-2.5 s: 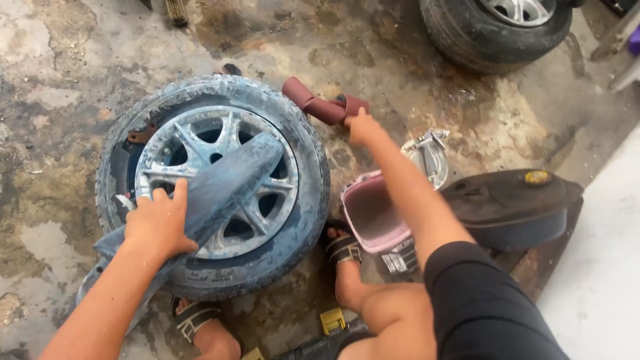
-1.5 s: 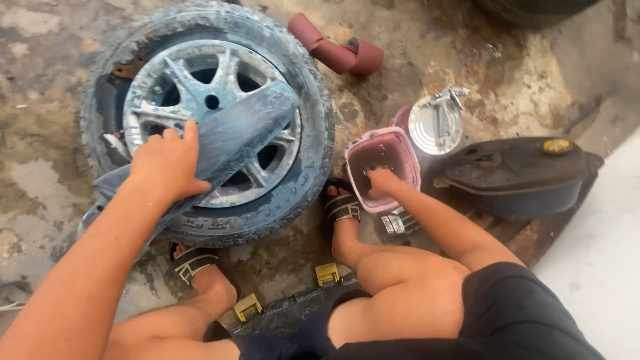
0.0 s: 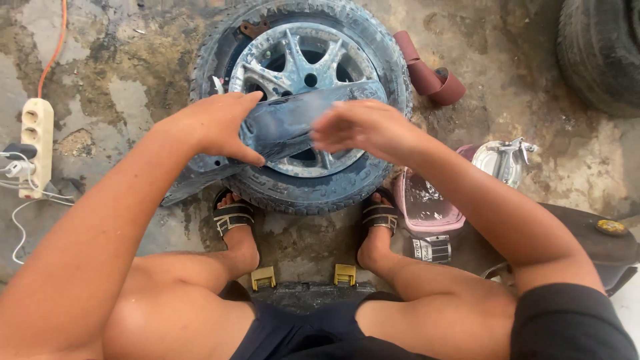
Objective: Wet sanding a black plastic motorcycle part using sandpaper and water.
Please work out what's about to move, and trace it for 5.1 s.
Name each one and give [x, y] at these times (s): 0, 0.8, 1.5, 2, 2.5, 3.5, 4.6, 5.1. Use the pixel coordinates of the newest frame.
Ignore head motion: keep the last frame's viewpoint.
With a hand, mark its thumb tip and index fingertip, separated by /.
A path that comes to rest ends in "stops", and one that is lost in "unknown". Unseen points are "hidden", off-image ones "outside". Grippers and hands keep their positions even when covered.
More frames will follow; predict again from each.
left hand: [267, 164]/[260, 94] [262, 158]/[248, 68] [263, 156]/[247, 66] [260, 155]/[244, 64] [261, 156]/[246, 65] [266, 158]/[248, 63] [266, 162]/[253, 67] [263, 160]/[255, 66]
right hand: [335, 103]/[318, 134] [328, 85]/[327, 69] [305, 93]/[301, 73] [364, 80]/[366, 68] [362, 96]/[386, 95] [286, 106]/[317, 83] [288, 124]/[292, 93] [255, 195]/[265, 134]

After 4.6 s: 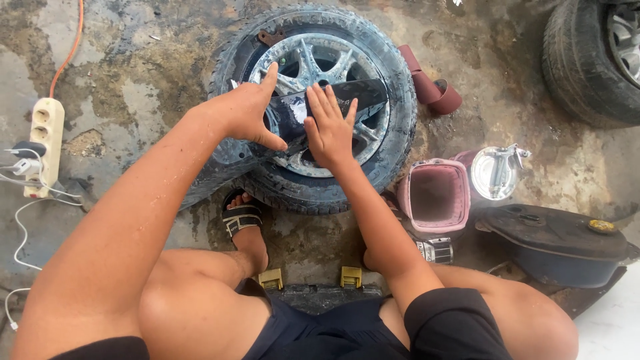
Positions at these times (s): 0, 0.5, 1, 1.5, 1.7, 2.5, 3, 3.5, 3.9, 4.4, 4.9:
black plastic motorcycle fender: [283, 118] [286, 116] [282, 117] [287, 117] [287, 120] [280, 122] [282, 118] [294, 111] [293, 113] [296, 113] [299, 111]
left hand: [288, 150]/[276, 60] [285, 149]/[278, 60] [289, 152]/[277, 60] [284, 152]/[280, 61] [282, 155]/[282, 71] [270, 154]/[283, 66] [272, 153]/[287, 68] [275, 158]/[299, 125] [266, 155]/[281, 131] [269, 156]/[282, 130] [272, 155]/[284, 129]
right hand: [305, 117]/[308, 89] [277, 183]/[285, 125] [284, 142]/[296, 97] [279, 182]/[286, 128] [283, 181]/[285, 133] [298, 151]/[310, 111] [271, 182]/[279, 136] [368, 112]/[377, 100] [450, 170]/[444, 168] [424, 178]/[423, 177] [421, 199]/[427, 198]

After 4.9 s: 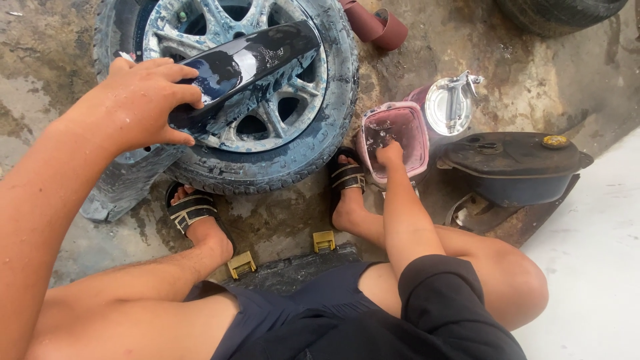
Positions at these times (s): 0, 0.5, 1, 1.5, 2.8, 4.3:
black plastic motorcycle fender: [207, 82] [194, 87] [185, 104] [225, 149] [279, 177] [273, 175]
folded red sandpaper piece: hidden [397, 113] [343, 99] [334, 127] [308, 176] [289, 201]
left hand: [189, 143]/[196, 107] [191, 116]/[162, 66] [208, 130]/[140, 74] [248, 179]/[194, 139] [285, 208]/[263, 169] [283, 207]/[259, 166]
right hand: [380, 150]/[386, 147] [392, 119]/[396, 122] [332, 107]/[342, 92] [328, 133]/[335, 111] [308, 191]/[314, 171] [283, 228]/[287, 193]

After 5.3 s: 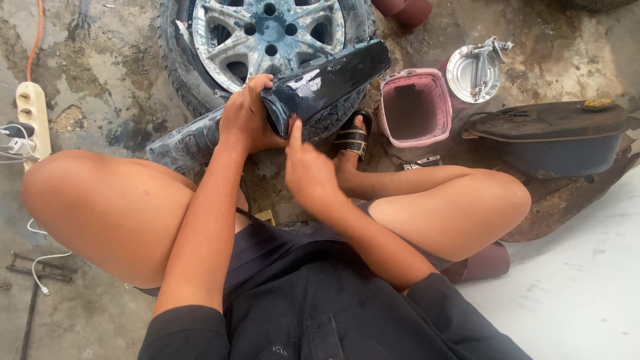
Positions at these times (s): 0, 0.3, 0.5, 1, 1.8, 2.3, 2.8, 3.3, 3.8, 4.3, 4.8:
folded red sandpaper piece: [292, 124] [290, 127] [292, 116] [295, 114] [290, 120] [292, 119] [291, 121] [292, 120] [293, 116] [334, 103] [305, 115]
right hand: [289, 151]/[297, 122] [287, 154]/[295, 127] [289, 144]/[297, 112] [292, 142]/[301, 108] [289, 147]/[295, 115] [288, 147]/[296, 114] [288, 147]/[295, 114] [287, 147]/[296, 114] [288, 147]/[297, 112] [337, 107]/[336, 87] [311, 122]/[312, 98]

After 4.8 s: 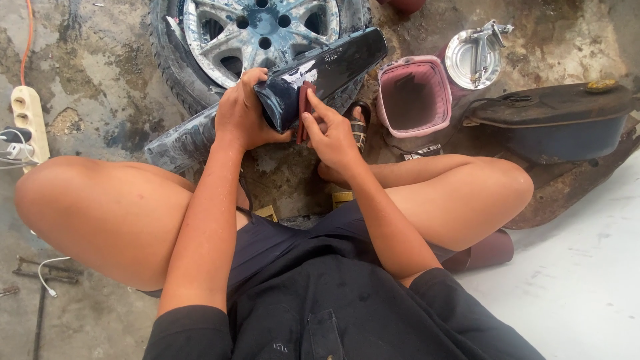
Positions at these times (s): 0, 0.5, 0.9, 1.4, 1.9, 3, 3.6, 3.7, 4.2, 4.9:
folded red sandpaper piece: [302, 108] [295, 88] [290, 98] [298, 90] [298, 95] [298, 95] [337, 93] [323, 96] [325, 107] [320, 107]
left hand: [294, 131]/[262, 82] [293, 127]/[265, 79] [290, 120]/[262, 80] [294, 127]/[264, 79] [293, 123]/[265, 79] [293, 117]/[264, 75] [290, 123]/[261, 75] [289, 122]/[260, 73] [288, 119]/[259, 70] [286, 126]/[257, 75]
right hand: [308, 115]/[309, 90] [296, 104]/[297, 80] [288, 118]/[290, 93] [295, 106]/[297, 84] [295, 112]/[299, 90] [293, 111]/[297, 89] [341, 89]/[349, 58] [325, 107]/[324, 70] [335, 107]/[325, 74] [328, 105]/[316, 88]

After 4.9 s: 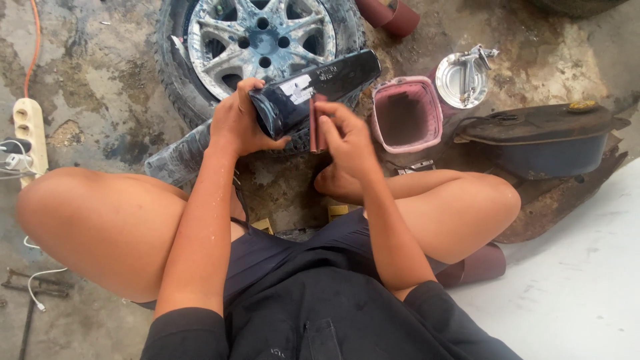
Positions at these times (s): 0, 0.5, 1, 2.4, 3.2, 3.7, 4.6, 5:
folded red sandpaper piece: [316, 122] [293, 101] [279, 95] [292, 94] [290, 94] [301, 83] [295, 103] [299, 108]
left hand: [284, 139]/[257, 91] [288, 142]/[260, 94] [279, 129]/[256, 84] [284, 148]/[259, 94] [279, 140]/[256, 97] [284, 134]/[258, 90] [276, 125]/[258, 88] [281, 126]/[257, 87]
right hand: [324, 120]/[313, 104] [296, 118]/[288, 100] [274, 136]/[278, 97] [273, 141]/[290, 96] [267, 144]/[284, 93] [280, 123]/[298, 82] [264, 145]/[292, 104] [273, 142]/[298, 106]

